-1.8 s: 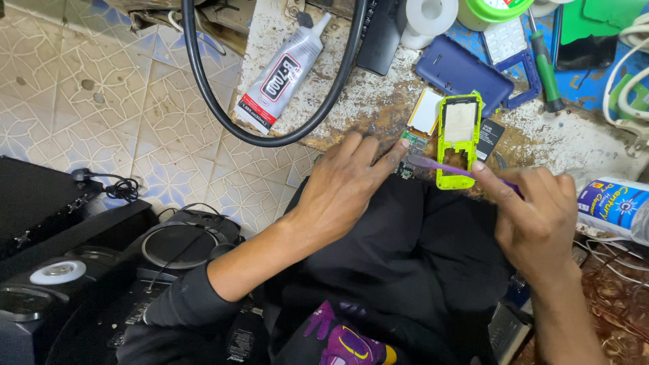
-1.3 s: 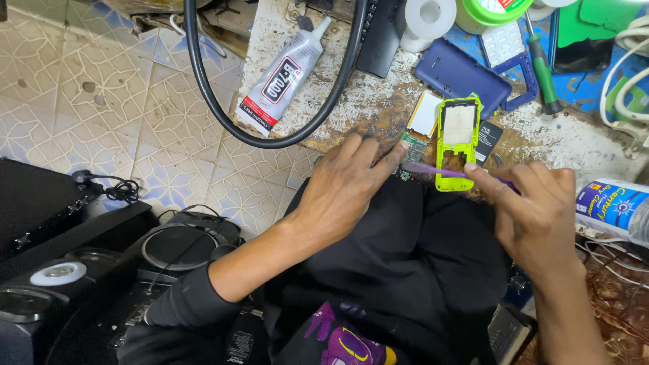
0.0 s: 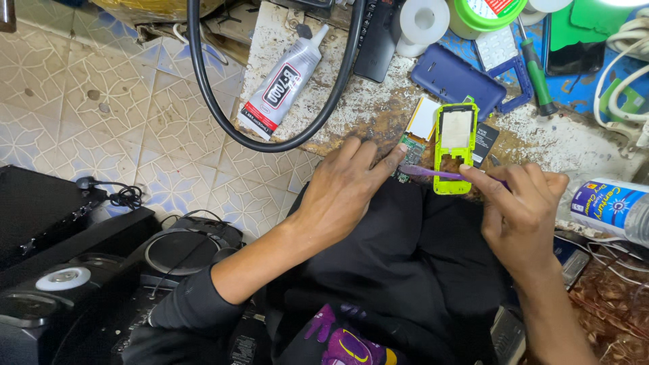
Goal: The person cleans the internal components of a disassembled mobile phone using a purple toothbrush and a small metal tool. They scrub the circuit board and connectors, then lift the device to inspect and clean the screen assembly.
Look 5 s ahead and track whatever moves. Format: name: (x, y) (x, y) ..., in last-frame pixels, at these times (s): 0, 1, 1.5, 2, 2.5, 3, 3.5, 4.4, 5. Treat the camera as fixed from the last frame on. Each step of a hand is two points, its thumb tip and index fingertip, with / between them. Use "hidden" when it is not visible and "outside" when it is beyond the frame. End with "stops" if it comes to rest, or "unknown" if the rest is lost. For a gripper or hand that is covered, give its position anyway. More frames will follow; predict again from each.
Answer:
purple toothbrush: (471, 178) (472, 178) (479, 173) (473, 180) (481, 174) (477, 176) (475, 175) (480, 195) (480, 195)
left hand: (370, 173)/(401, 148) (374, 172)/(403, 147) (373, 171)/(405, 147) (372, 171)/(404, 148) (369, 173)/(405, 148) (368, 172)/(405, 148) (369, 173)/(404, 148) (377, 172)/(405, 150) (383, 172)/(407, 150)
right hand: (492, 184)/(461, 171) (490, 183)/(465, 170) (505, 184)/(475, 165) (490, 185)/(464, 174) (511, 177)/(479, 166) (511, 181)/(474, 168) (500, 185)/(471, 170) (510, 207)/(480, 191) (502, 205)/(476, 191)

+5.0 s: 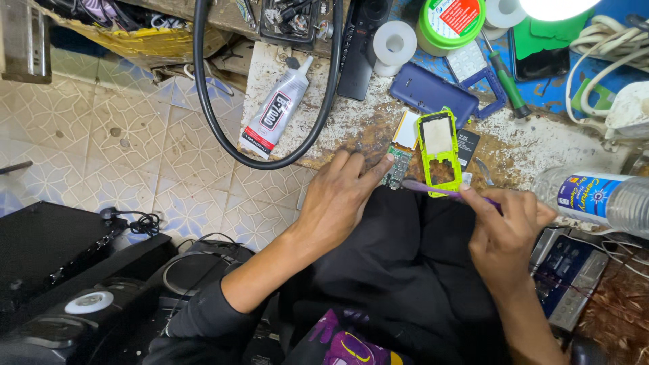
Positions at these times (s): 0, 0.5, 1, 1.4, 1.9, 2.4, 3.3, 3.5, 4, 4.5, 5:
purple toothbrush: (467, 197) (467, 199) (452, 197) (449, 199) (509, 198) (511, 143) (510, 159) stops
lime green phone housing: (440, 152) (440, 152) (440, 152) (440, 152) (440, 152) (440, 152) (442, 143) (435, 149) (442, 149) (391, 177) (393, 173)
phone circuit board with screen: (402, 149) (402, 149) (402, 149) (402, 149) (402, 149) (402, 149) (415, 152) (421, 148) (434, 146) (388, 175) (391, 170)
left hand: (371, 181)/(390, 159) (369, 182)/(391, 157) (373, 181)/(393, 156) (378, 180)/(393, 157) (385, 187)/(396, 161) (404, 196)/(406, 168) (423, 189)/(443, 182) (445, 188)/(468, 184) (425, 192)/(424, 169) (396, 187)/(423, 155) (390, 180)/(417, 151)
right hand: (487, 204)/(461, 193) (497, 210)/(467, 190) (475, 204)/(448, 189) (473, 210)/(448, 192) (523, 221)/(531, 203) (517, 190)/(527, 163) (450, 184)/(470, 183) (457, 183)/(465, 173) (471, 197)/(473, 172) (424, 222)/(427, 199) (407, 220)/(431, 198)

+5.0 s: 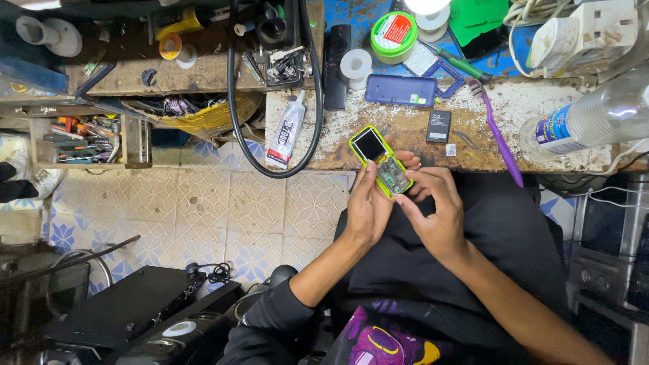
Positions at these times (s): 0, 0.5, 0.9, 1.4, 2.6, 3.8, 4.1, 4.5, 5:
left hand: (369, 162)/(389, 137) (385, 169)/(399, 141) (384, 168)/(398, 140) (388, 169)/(404, 140) (395, 171)/(411, 144) (360, 159)/(380, 135) (357, 156)/(376, 136) (362, 157)/(383, 138) (400, 170)/(404, 141)
right hand: (397, 195)/(410, 171) (401, 190)/(413, 171) (403, 192)/(415, 168) (408, 189)/(417, 169) (407, 192)/(421, 168) (402, 196)/(416, 166) (405, 194)/(401, 188) (407, 193)/(404, 202) (413, 184)/(408, 194)

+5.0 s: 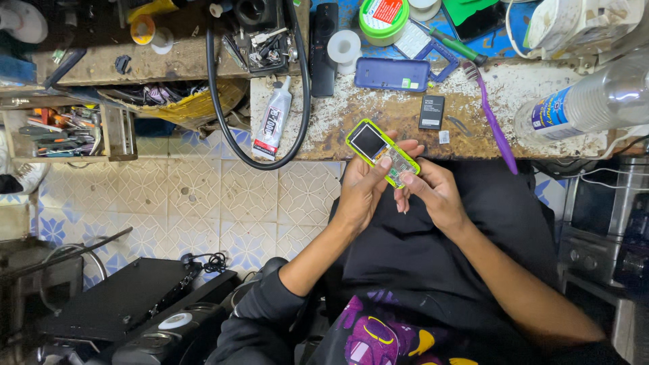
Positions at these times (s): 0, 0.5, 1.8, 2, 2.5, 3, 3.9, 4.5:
lime green phone housing: (383, 154) (388, 157) (389, 166) (387, 167) (382, 166) (384, 166) (397, 156) (395, 166)
phone circuit board with screen: (383, 155) (388, 157) (388, 167) (387, 168) (383, 167) (384, 166) (398, 157) (395, 167)
left hand: (391, 160)/(396, 129) (395, 163)/(404, 138) (402, 172)/(402, 157) (407, 170)/(406, 157) (399, 163)/(401, 145) (383, 162)/(395, 132) (404, 162)/(413, 172) (414, 171)/(422, 162)
right hand: (405, 173)/(400, 184) (403, 177)/(402, 193) (405, 177)/(393, 175) (406, 174)/(394, 180) (407, 172)/(388, 176) (408, 180)/(387, 180) (415, 173)/(394, 165) (411, 176)/(399, 183)

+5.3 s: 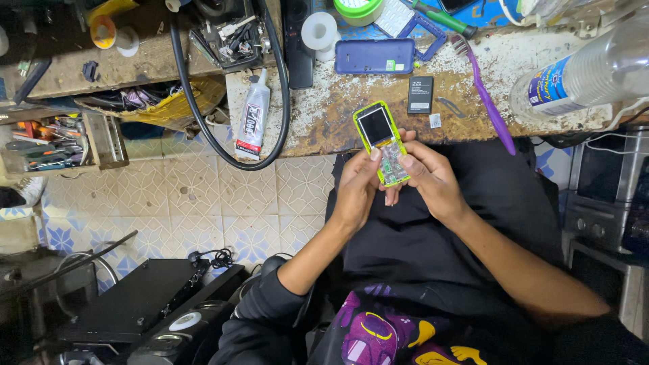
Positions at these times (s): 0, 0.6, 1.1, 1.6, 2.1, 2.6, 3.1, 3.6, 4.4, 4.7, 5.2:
lime green phone housing: (382, 144) (367, 137) (372, 140) (368, 138) (366, 137) (365, 139) (362, 139) stops
phone circuit board with screen: (383, 145) (368, 138) (373, 141) (369, 139) (367, 138) (365, 140) (363, 140) stops
left hand: (379, 144)/(401, 149) (366, 151)/(381, 130) (371, 154)/(386, 132) (366, 153)/(381, 129) (364, 154)/(376, 127) (359, 152)/(374, 125) (355, 152)/(368, 124) (356, 153)/(369, 122) (357, 154)/(373, 126) (348, 152)/(369, 129) (347, 157)/(363, 124)
right hand: (400, 157)/(381, 153) (373, 183)/(372, 176) (388, 173)/(383, 171) (385, 173)/(381, 172) (381, 174)/(376, 172) (385, 172)/(381, 168) (383, 174)/(381, 169) (385, 174)/(381, 170) (387, 171)/(383, 165) (384, 172)/(375, 172) (381, 177)/(379, 172)

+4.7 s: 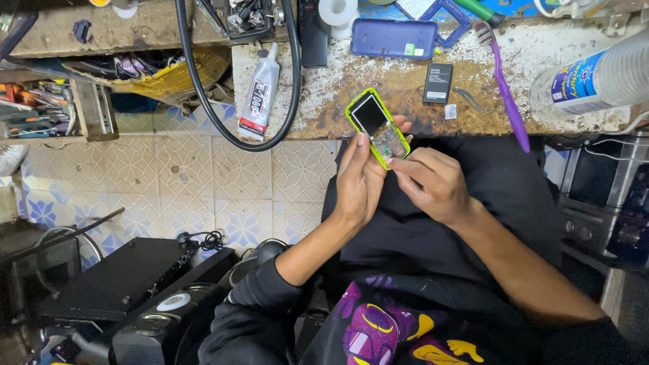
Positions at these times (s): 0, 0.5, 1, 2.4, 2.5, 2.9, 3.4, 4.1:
lime green phone housing: (378, 128) (376, 130) (375, 131) (370, 132) (370, 132) (372, 135) (370, 136) (365, 136)
phone circuit board with screen: (378, 129) (377, 131) (376, 132) (370, 133) (371, 133) (373, 136) (371, 137) (365, 136)
left hand: (362, 138)/(386, 115) (363, 143)/(381, 109) (360, 143)/(381, 109) (355, 140)/(373, 107) (355, 140)/(373, 107) (359, 141)/(377, 108) (358, 143)/(374, 114) (349, 141)/(367, 114)
right hand: (397, 162)/(388, 161) (392, 167)/(391, 162) (394, 167)/(393, 162) (394, 164)/(390, 159) (396, 163)/(392, 161) (399, 160)/(397, 160) (395, 165)/(394, 162) (397, 163)/(401, 155)

